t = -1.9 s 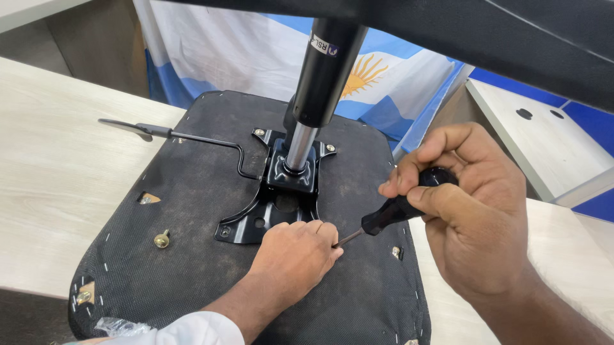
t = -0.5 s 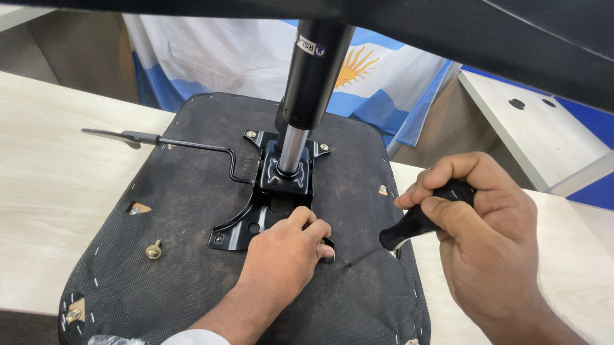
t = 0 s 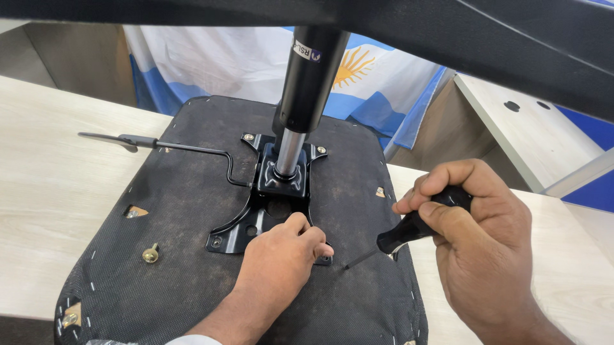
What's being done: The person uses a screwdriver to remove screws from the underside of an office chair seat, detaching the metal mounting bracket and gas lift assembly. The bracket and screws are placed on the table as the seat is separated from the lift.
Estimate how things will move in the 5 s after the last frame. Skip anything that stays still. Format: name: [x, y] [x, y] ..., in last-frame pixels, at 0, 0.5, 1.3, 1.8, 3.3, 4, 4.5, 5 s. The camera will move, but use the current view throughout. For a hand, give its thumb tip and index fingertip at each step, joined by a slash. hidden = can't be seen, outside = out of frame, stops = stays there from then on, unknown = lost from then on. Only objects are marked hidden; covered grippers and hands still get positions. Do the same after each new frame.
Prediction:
black-handled screwdriver: [411, 227] [409, 228] [404, 225] [382, 212] [355, 225] [421, 253] [469, 290] [506, 341]
brass screw with washer: hidden hidden [277, 209] [167, 231] [180, 246] stops
left hand: [331, 249]/[316, 247] [316, 220]/[312, 233] [287, 212]/[292, 208] [201, 235]/[178, 231] [184, 279]/[183, 266] [271, 294]/[266, 285] [267, 326]/[266, 311] outside/[291, 344]
right hand: [435, 208]/[424, 187] [435, 207]/[423, 188] [429, 200]/[417, 183] [390, 177]/[384, 166] [359, 197]/[359, 191] [439, 231]/[451, 211] [486, 276]/[500, 248] outside/[543, 311]

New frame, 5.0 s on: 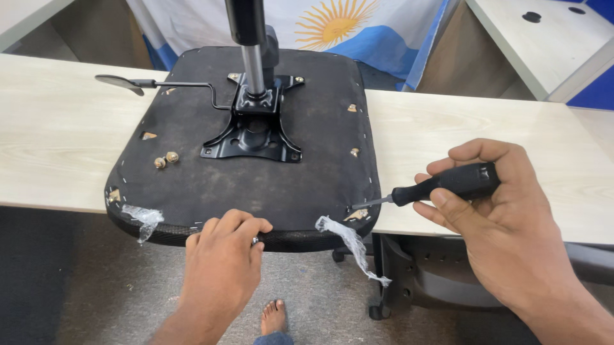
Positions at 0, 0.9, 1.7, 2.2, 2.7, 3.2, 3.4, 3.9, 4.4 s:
black-handled screwdriver: [427, 190] [285, 184] [105, 172] [59, 172] [63, 159] [5, 156] [21, 153] [135, 177] [302, 195]
left hand: [260, 246]/[268, 227] [197, 256]/[190, 259] [109, 221]/[112, 221] [130, 217]/[135, 215] [133, 213]/[134, 217] [126, 213]/[135, 216] [126, 215]/[134, 217] [150, 218]/[163, 222] [283, 195]/[284, 199]
right hand: [443, 193]/[457, 159] [288, 187]/[290, 145] [103, 178]/[107, 147] [58, 177]/[68, 144] [50, 145]/[75, 129] [8, 86]/[9, 121] [22, 84]/[23, 116] [165, 87]/[159, 120] [341, 164]/[345, 150]

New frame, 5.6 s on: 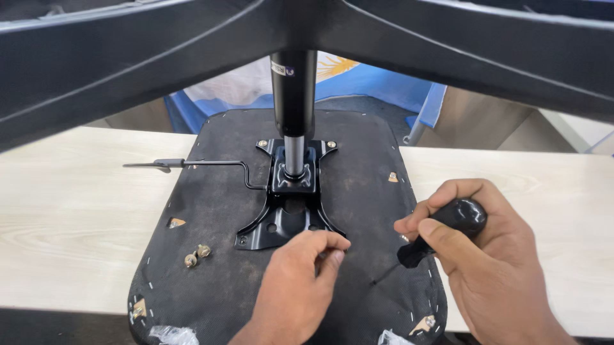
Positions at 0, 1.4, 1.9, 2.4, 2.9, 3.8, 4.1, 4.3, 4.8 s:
black-handled screwdriver: [424, 243] [422, 229] [176, 273] [171, 235] [143, 230] [163, 271] [311, 286] [416, 275] [448, 195]
black office chair seat with bracket and gas lift: [291, 209] [291, 209] [291, 209] [291, 209] [291, 209] [291, 209] [293, 215] [317, 211] [323, 198]
brass screw with washer: [191, 260] hidden hidden [87, 235] [27, 230] [5, 242] stops
brass screw with washer: [203, 251] [208, 251] [148, 243] [93, 235] [33, 230] [13, 234] stops
left hand: [338, 254]/[343, 243] [215, 251]/[217, 247] [220, 267]/[231, 250] [108, 237]/[116, 237] [44, 235]/[48, 228] [121, 279]/[133, 263] outside/[215, 306] outside/[224, 289] outside/[233, 274]
right hand: [430, 220]/[431, 200] [401, 242]/[423, 221] [164, 305]/[160, 258] [192, 241]/[199, 253] [152, 251]/[156, 256] [144, 319]/[160, 292] [280, 296]/[291, 310] [379, 304]/[390, 297] [430, 218]/[442, 205]

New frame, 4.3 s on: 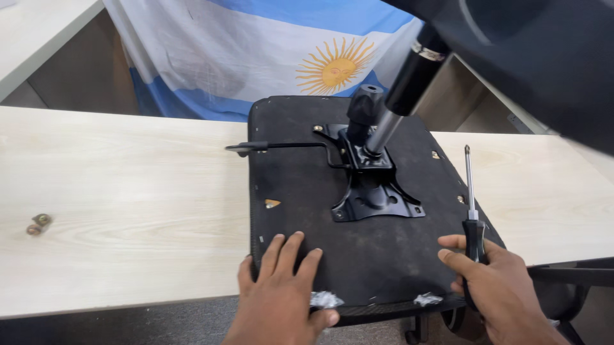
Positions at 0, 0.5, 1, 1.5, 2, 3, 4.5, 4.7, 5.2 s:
black-handled screwdriver: [473, 230] [461, 173] [457, 177] [482, 224] [461, 257] [455, 159] [416, 298] [437, 276] [442, 168]
black office chair seat with bracket and gas lift: [365, 187] [353, 179] [350, 178] [370, 177] [361, 179] [342, 170] [348, 181] [345, 181] [340, 179]
left hand: [335, 319]/[313, 256] [350, 306]/[307, 245] [358, 301]/[307, 235] [291, 249]/[298, 182] [395, 311]/[353, 259] [395, 301]/[342, 254] [227, 178]/[225, 160] [287, 237]/[264, 201] [426, 330]/[389, 266]
right hand: [444, 256]/[446, 252] [449, 192]/[454, 182] [445, 188]/[447, 191] [462, 228]/[462, 237] [434, 257]/[428, 264] [446, 176]/[450, 181] [396, 328]/[411, 321] [445, 307]/[445, 306] [441, 188]/[451, 189]

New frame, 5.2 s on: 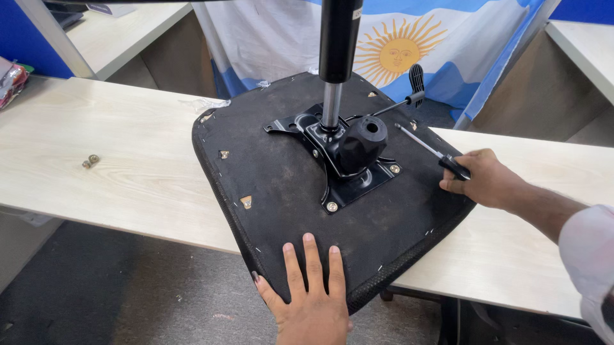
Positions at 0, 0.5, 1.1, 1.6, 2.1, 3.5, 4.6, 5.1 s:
black-handled screwdriver: [447, 164] [457, 182] [387, 211] [351, 160] [328, 149] [330, 149] [310, 154] [320, 140]
left hand: [358, 321]/[334, 248] [319, 321]/[304, 252] [305, 214]/[307, 185] [318, 197]/[321, 193] [318, 200]/[316, 202] [320, 203]/[313, 204] [322, 202]/[318, 197] [323, 202]/[318, 201]
right hand: [441, 186]/[456, 189] [446, 206]/[460, 213] [412, 239]/[404, 210] [352, 167]/[357, 150] [330, 146]/[342, 132] [341, 164]/[333, 147] [301, 85]/[298, 89] [307, 99]/[329, 103]

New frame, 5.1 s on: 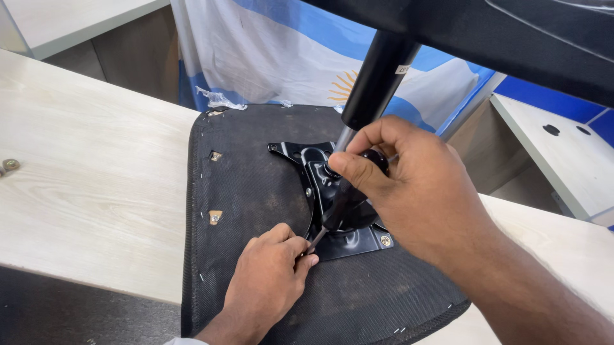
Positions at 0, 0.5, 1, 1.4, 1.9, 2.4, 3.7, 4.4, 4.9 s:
right hand: [335, 161]/[352, 164] [373, 138]/[356, 161] [344, 137]/[366, 160] [369, 142]/[349, 147] [357, 127]/[355, 151] [356, 140]/[359, 153] [376, 146]/[350, 152] [346, 142]/[363, 159] [395, 115]/[368, 148]

